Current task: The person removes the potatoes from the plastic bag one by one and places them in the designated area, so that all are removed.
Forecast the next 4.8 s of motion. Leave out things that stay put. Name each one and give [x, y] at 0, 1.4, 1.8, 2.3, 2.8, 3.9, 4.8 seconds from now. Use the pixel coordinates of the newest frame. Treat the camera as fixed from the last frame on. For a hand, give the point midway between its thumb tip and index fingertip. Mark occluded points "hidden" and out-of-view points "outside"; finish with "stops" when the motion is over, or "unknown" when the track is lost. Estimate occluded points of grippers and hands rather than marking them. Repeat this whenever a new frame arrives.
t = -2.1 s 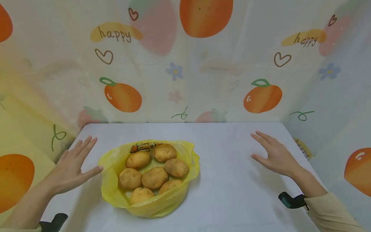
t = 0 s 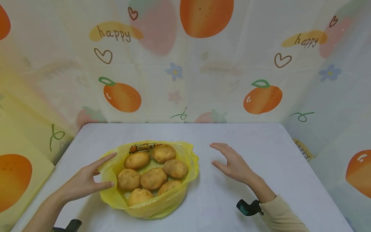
brownish oval potato: [176, 169] [176, 169] [176, 169] [175, 168] [176, 168] [176, 168] [182, 163]
right hand: [207, 154] [176, 160] [173, 163] [173, 164] [173, 167] [172, 167] [179, 163]

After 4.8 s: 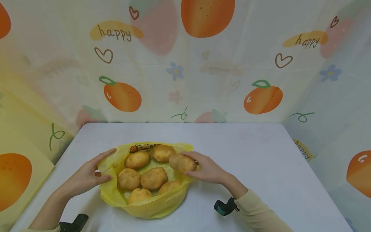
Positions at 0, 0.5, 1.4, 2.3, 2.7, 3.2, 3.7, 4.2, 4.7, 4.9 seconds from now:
brownish oval potato: [182, 163] [192, 153] [206, 143] [216, 140] [218, 140] [218, 140] [216, 141] stops
right hand: [180, 163] [190, 154] [203, 142] [212, 139] stops

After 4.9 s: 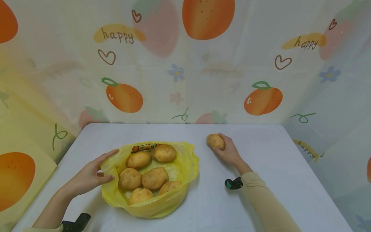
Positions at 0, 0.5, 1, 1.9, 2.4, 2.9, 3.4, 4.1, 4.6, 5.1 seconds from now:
right hand: [213, 141] [214, 138] [212, 135] [191, 146] [178, 156] [168, 173] [166, 181] [169, 188] stops

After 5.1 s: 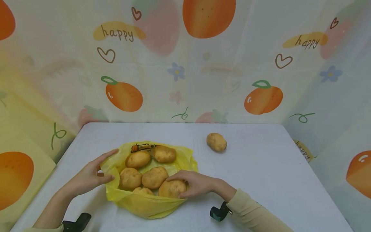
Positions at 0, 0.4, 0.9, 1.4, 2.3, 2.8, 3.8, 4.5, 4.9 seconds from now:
large yellow potato: [172, 189] [173, 188] [174, 183] [179, 175] [199, 147] [208, 136] [229, 129] [235, 135] [235, 140]
right hand: [170, 188] [170, 186] [172, 181] [178, 174] [198, 148] [207, 137] [226, 129] [233, 135] [233, 139]

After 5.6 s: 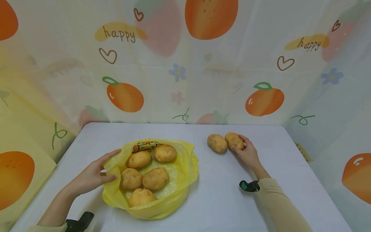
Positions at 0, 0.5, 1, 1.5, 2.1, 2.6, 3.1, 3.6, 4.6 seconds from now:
right hand: [232, 141] [232, 141] [231, 141] [232, 141] [234, 137] [230, 133] [220, 133] [209, 135] [184, 150]

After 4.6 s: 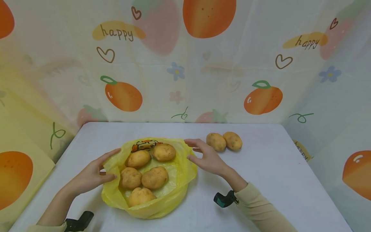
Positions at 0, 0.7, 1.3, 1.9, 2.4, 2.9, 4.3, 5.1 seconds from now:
plump tan potato: [155, 177] [155, 177] [155, 177] [155, 177] [155, 178] [155, 178] [162, 173] [170, 167]
right hand: [183, 149] [171, 160] [162, 166] [159, 172] [158, 172] [156, 173] [163, 171] [171, 166]

